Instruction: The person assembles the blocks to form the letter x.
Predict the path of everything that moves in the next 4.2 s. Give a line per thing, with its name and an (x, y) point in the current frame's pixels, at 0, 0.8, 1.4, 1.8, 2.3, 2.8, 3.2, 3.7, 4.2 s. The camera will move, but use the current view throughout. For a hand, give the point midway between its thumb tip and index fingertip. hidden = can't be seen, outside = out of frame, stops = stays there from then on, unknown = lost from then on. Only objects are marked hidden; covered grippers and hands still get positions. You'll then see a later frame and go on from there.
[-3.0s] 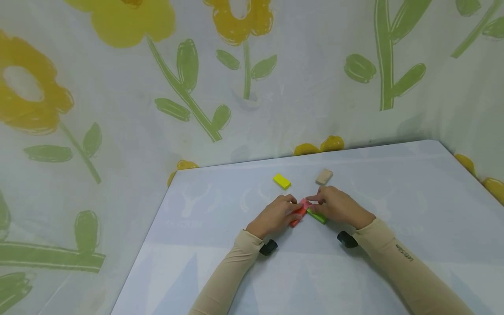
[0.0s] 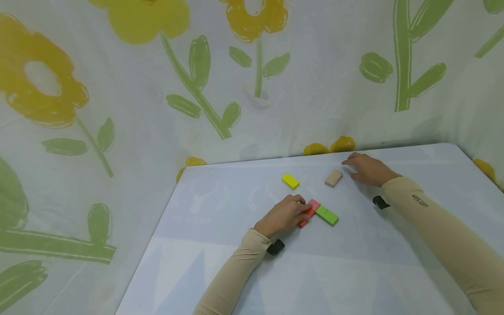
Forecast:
beige wooden block: (334, 178) (334, 178) (334, 178) (334, 179) (333, 179) (335, 181) (333, 182) (328, 187) (327, 190)
right hand: (347, 172) (340, 175) (337, 179) (336, 180) (336, 181) (336, 181) (334, 183) (329, 187) (327, 190)

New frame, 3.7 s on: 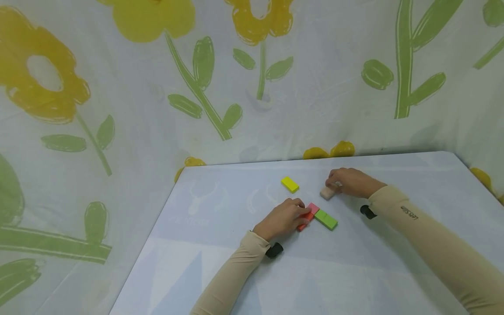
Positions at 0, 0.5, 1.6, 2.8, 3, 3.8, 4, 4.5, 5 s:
beige wooden block: (328, 191) (327, 194) (323, 197) stops
right hand: (329, 191) (327, 193) (324, 198) stops

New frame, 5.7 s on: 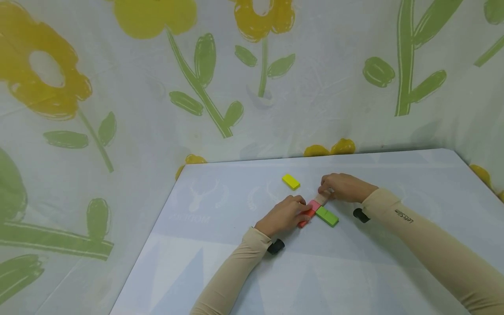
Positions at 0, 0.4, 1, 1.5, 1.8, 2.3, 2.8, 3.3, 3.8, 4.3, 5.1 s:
right hand: (323, 198) (322, 198) (324, 194) (326, 196) (328, 198) (327, 201) (326, 203) (324, 205) (321, 207) stops

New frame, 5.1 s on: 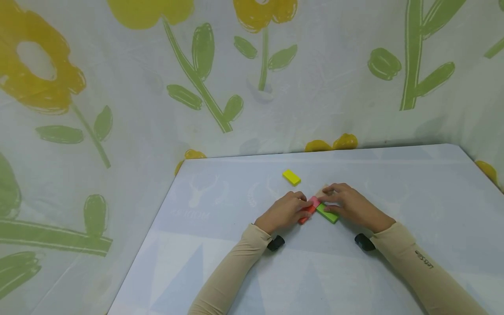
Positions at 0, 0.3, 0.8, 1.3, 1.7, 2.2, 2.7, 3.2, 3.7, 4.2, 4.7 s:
left hand: (311, 211) (311, 211) (311, 211) (311, 212) (311, 211) (301, 189) (291, 175) (289, 176) (289, 179) stops

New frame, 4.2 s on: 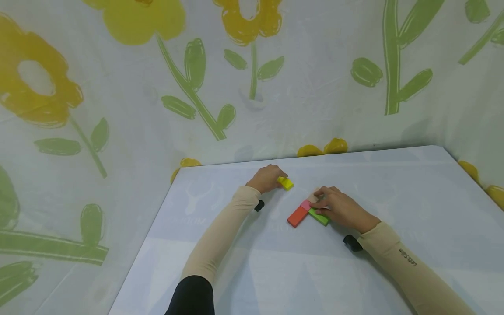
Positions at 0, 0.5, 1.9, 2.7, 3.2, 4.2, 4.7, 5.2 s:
yellow block: (285, 182) (285, 183) (285, 185) (286, 188) (287, 190) (289, 193) stops
left hand: (283, 184) (284, 185) (283, 187) (284, 190) (285, 192) (287, 195) stops

